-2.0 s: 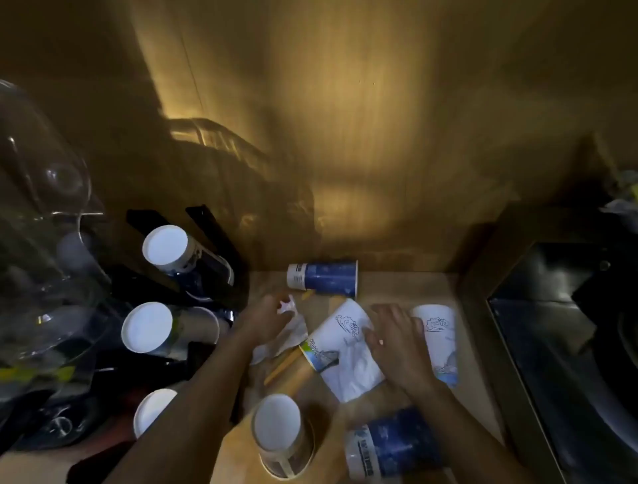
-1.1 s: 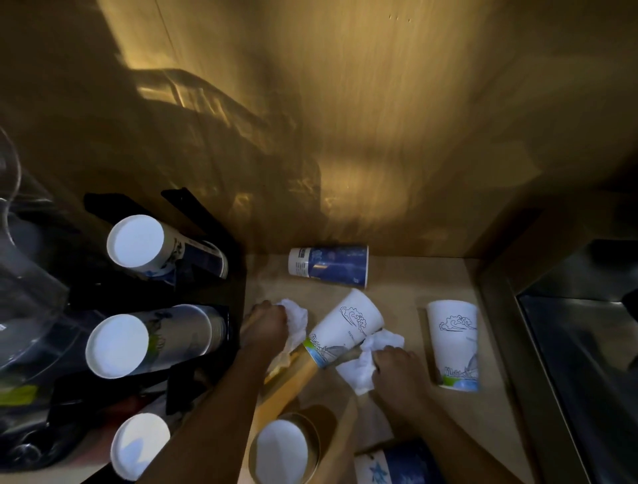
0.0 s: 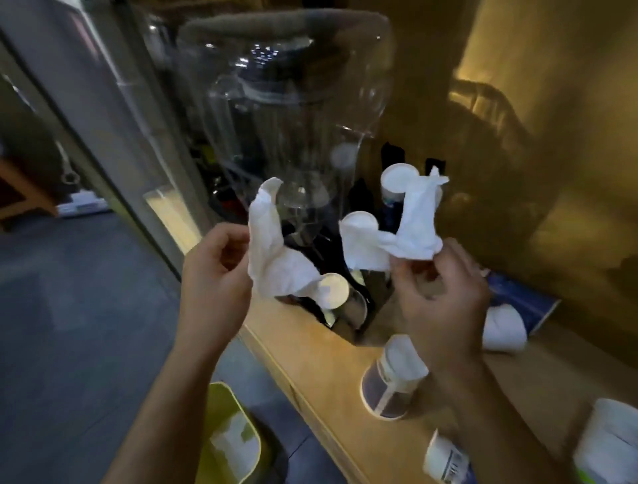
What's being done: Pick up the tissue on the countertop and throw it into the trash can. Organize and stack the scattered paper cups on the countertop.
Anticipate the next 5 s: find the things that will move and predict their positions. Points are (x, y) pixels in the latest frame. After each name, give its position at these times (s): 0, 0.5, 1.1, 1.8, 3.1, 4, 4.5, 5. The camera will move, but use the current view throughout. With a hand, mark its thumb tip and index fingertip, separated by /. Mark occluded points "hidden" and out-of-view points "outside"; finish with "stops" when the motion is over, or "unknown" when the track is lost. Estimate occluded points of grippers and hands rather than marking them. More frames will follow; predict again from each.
crumpled white tissue: (276, 254) (103, 368) (182, 441) (188, 432) hidden hidden hidden hidden
crumpled white tissue: (399, 232) (155, 349) (213, 437) (204, 428) hidden hidden hidden hidden
white printed paper cup: (503, 328) (503, 328) (503, 328) (503, 328) (503, 328) (503, 328) (482, 330) (480, 329)
white printed paper cup: (608, 444) (608, 444) (608, 444) (608, 444) (608, 444) (608, 444) (619, 439) (602, 422)
left hand: (267, 247)/(270, 246) (101, 375)/(95, 370) (174, 443)/(177, 442) (176, 426)/(173, 426) (315, 180)/(331, 163) (512, 257)/(512, 253) (468, 332)/(453, 312) (455, 348)/(442, 315)
right hand: (400, 252)/(409, 265) (170, 354)/(178, 364) (217, 447)/(213, 446) (207, 413)/(216, 409) (363, 186)/(372, 160) outside (621, 430)/outside (556, 425)/(630, 451)

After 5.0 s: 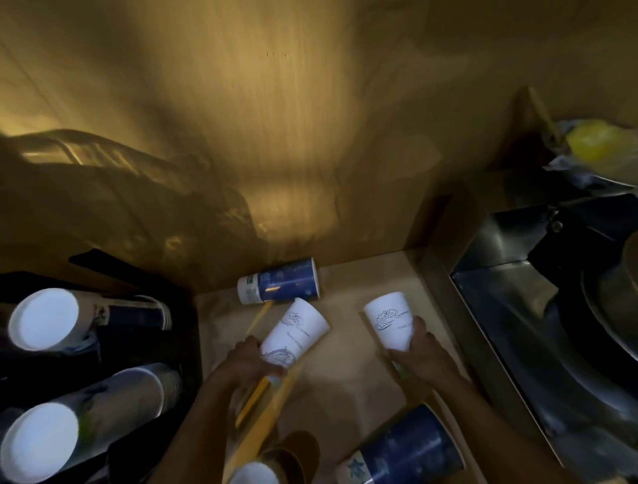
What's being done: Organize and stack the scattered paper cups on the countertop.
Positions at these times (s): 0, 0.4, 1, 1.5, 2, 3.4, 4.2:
white printed paper cup: (293, 335) (284, 301) (305, 339) (308, 352) hidden hidden hidden
white printed paper cup: (392, 323) (388, 327) (394, 311) (307, 295) (303, 341) (307, 334) (307, 329)
blue paper cup: (280, 282) (280, 282) (280, 282) (280, 282) (280, 282) (297, 279) (281, 393)
left hand: (290, 372)/(261, 347) (277, 311)/(249, 277) (316, 351)/(308, 308) (318, 351)/(309, 300) (313, 367)/(305, 322) (282, 309)/(269, 280) (278, 402)/(271, 328)
right hand: (379, 351)/(411, 319) (386, 362)/(407, 318) (391, 307)/(419, 266) (304, 301)/(318, 243) (296, 345)/(295, 297) stops

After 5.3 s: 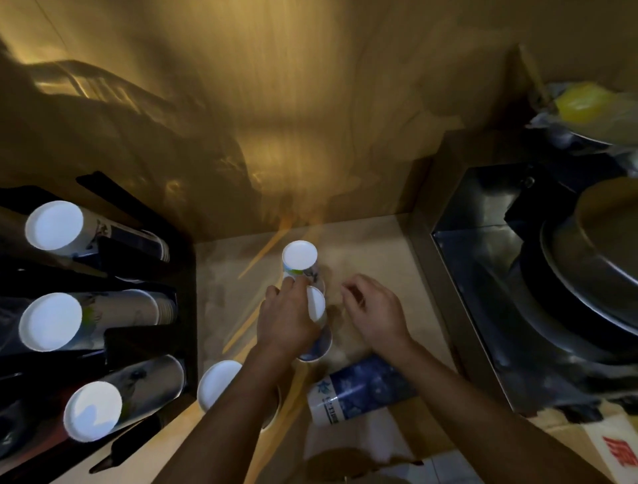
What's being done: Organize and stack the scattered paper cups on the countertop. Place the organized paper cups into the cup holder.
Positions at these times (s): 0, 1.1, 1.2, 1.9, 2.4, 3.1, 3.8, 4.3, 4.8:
blue paper cup: (316, 324) (353, 331) (353, 334) hidden hidden hidden hidden hidden hidden
blue paper cup: (361, 390) (427, 277) (423, 267) (365, 316) (363, 310) (360, 314) (354, 320) stops
nested blue paper cups: (231, 392) (231, 392) (231, 392) (231, 392) (231, 392) (231, 392) (241, 400) (239, 373) (232, 360)
left hand: (322, 326)/(307, 286) (367, 325)/(350, 286) (371, 328)/(354, 288) (372, 339)/(353, 292) (366, 322)/(359, 287) (332, 295)/(321, 270) (206, 365)/(218, 370) (244, 408)/(228, 374) (258, 326)/(172, 295)
right hand: (343, 291)/(343, 293) (413, 258)/(455, 221) (418, 254)/(468, 217) (345, 325)/(361, 276) (348, 319)/(356, 277) (340, 292)/(349, 264) (252, 357)/(268, 376) (249, 387)/(254, 352) (258, 383)/(250, 318)

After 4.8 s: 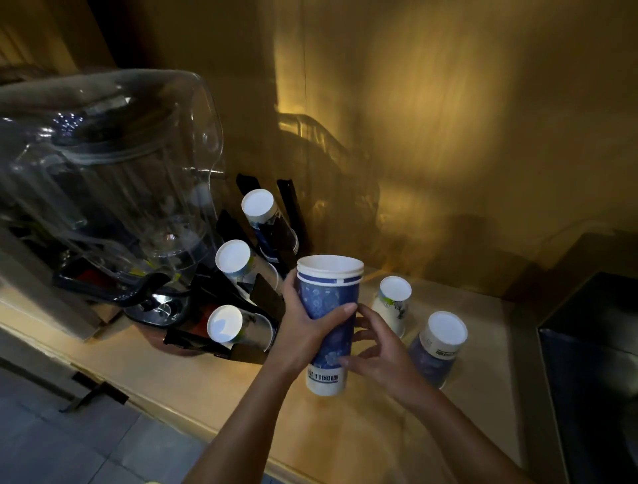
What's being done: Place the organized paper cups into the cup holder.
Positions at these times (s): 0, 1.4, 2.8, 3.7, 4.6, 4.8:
nested blue paper cups: (328, 323) (313, 350) (301, 357) (318, 316) (307, 336) (302, 309)
white paper cup with blue band: hidden (320, 239) (379, 285) (341, 265) stops
left hand: (356, 308)/(308, 264) (335, 324)/(330, 272) (321, 342)/(317, 306) (353, 332)/(316, 279) (305, 274)/(300, 267) (283, 261)/(306, 261)
right hand: (334, 355)/(348, 304) (372, 219)/(368, 225) (383, 281)/(430, 248) (350, 264)/(349, 281) (344, 287)/(316, 263) (327, 307)/(317, 246)

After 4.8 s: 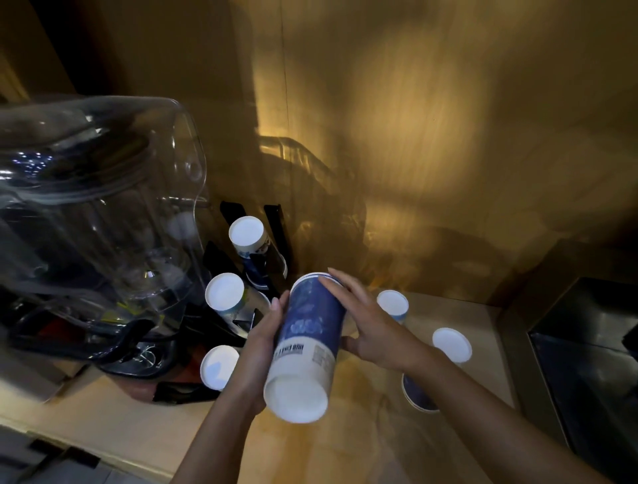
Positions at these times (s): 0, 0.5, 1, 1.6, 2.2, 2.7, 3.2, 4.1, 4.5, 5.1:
blue paper cup: (436, 371) (436, 371) (436, 371) (436, 371) (436, 371) (436, 371) (438, 375) (389, 207) (268, 167) (248, 227)
nested blue paper cups: (306, 345) (304, 221) (244, 195) (248, 228) (250, 241) (250, 241) (250, 241) (250, 241) (250, 241) hidden
left hand: (285, 297)/(307, 294) (221, 228)/(263, 232) (201, 177)/(237, 190) (244, 230)/(228, 208) (318, 219)/(302, 199) (440, 301)/(429, 285) (431, 333)/(441, 342) (335, 219)/(350, 236) (229, 169)/(256, 184) (241, 216)/(235, 201)
right hand: (331, 339)/(317, 276) (277, 276)/(292, 229) (234, 234)/(256, 187) (247, 241)/(254, 215) (314, 238)/(317, 203) (440, 312)/(457, 283) (430, 365)/(441, 334) (393, 186)/(423, 133) (256, 149)/(285, 97) (238, 236)/(245, 203)

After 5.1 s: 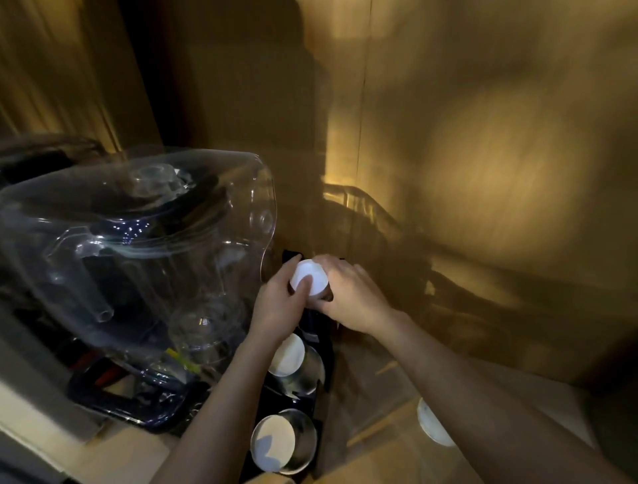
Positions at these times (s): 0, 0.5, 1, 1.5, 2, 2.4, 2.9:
white paper cup with blue band: (435, 421) (435, 421) (452, 399) (454, 415) (450, 356) (432, 309) (302, 313)
left hand: (308, 273)/(301, 254) (354, 275)/(338, 243) (437, 362)/(441, 352) (432, 397)/(450, 414) (418, 372)/(427, 387) (368, 321)/(392, 342) (248, 320)/(280, 330)
right hand: (303, 295)/(312, 258) (350, 301)/(353, 259) (446, 370)/(460, 330) (449, 408)/(457, 366) (434, 342)/(445, 299) (417, 288)/(427, 234) (285, 310)/(298, 242)

